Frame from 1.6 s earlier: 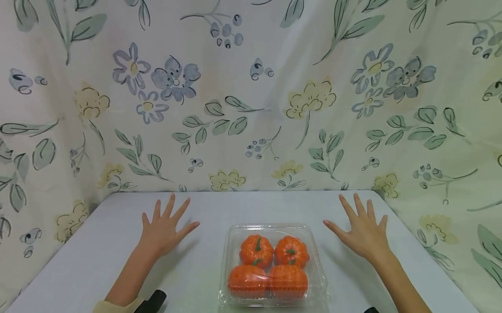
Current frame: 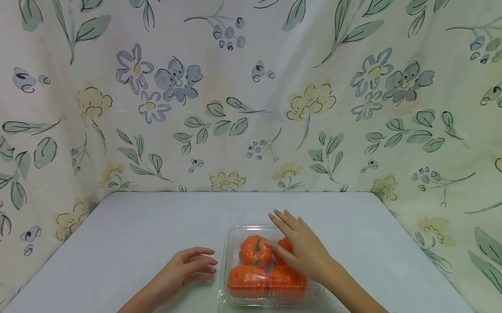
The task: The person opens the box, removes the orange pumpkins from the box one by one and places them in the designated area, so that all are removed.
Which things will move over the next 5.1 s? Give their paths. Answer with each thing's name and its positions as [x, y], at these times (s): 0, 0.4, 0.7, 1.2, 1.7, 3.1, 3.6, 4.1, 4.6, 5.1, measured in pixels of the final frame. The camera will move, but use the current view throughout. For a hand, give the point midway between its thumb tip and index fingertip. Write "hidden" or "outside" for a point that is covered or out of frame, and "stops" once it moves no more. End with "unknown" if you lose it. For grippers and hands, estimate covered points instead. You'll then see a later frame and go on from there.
left hand: [211, 258] [218, 272] [220, 278] [220, 286] [220, 290] [223, 288] [222, 282] [224, 270] stops
right hand: [267, 230] [250, 246] [245, 251] [239, 266] [235, 273] [236, 266] [236, 266] [237, 266] [242, 263] [254, 266]

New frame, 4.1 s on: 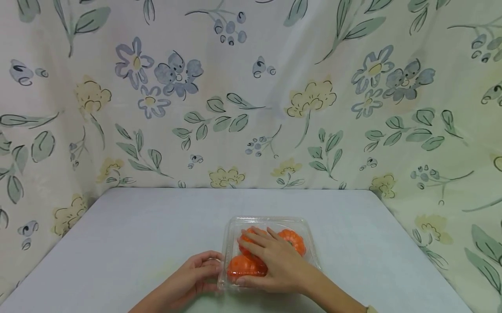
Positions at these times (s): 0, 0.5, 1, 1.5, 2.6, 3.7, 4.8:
right hand: [236, 262] [241, 259] [253, 262] [269, 266] [308, 270] [324, 284] [326, 286]

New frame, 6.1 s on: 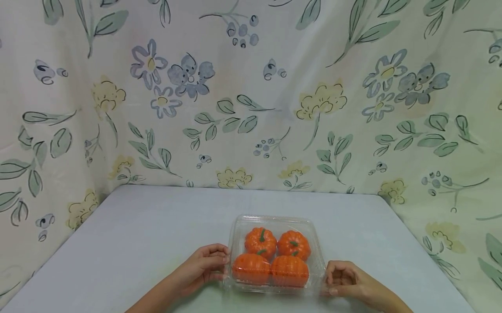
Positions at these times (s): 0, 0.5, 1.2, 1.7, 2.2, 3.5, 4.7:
clear plastic clamshell box: [275, 256] [274, 253] [275, 252] [275, 251] [274, 250] [273, 244] [273, 244]
left hand: [228, 259] [229, 259] [230, 256] [230, 251] [230, 242] [232, 229] [232, 230]
right hand: [331, 290] [331, 280] [330, 268] [327, 253] [325, 238] [316, 210] [310, 204]

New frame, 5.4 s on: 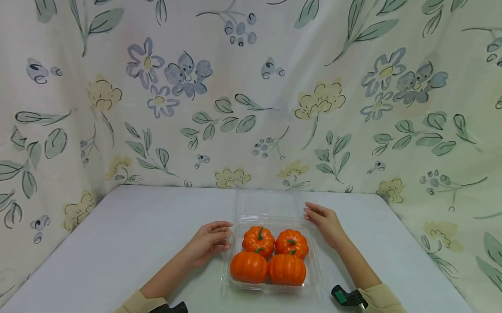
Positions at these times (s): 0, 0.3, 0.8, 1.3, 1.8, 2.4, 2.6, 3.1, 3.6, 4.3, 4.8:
right hand: [308, 208] [307, 210] [308, 210] [308, 210] [302, 229] [295, 243] [293, 244] [293, 246] [292, 247] [293, 246] [293, 243]

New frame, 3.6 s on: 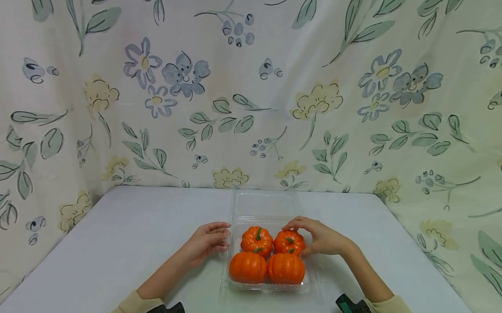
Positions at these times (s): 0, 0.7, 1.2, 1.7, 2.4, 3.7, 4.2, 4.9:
small orange pumpkin: [289, 243] [290, 242] [291, 239] [293, 236] [299, 229] [312, 223] [312, 223] [318, 215]
right hand: [290, 247] [291, 246] [291, 242] [294, 238] [300, 230] [314, 222] [315, 219] [320, 210]

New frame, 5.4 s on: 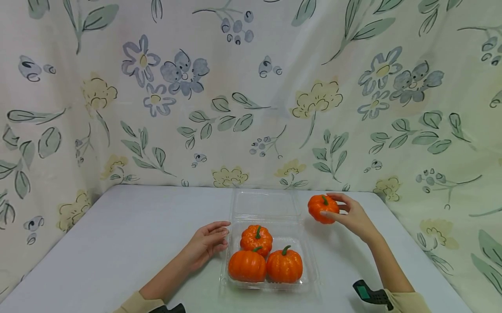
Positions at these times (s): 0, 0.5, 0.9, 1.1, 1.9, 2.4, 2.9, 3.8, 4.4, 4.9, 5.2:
right hand: [325, 204] [329, 203] [327, 205] [325, 207] [323, 209] [323, 209] [328, 204] [324, 202] [310, 210] [292, 231] [285, 242]

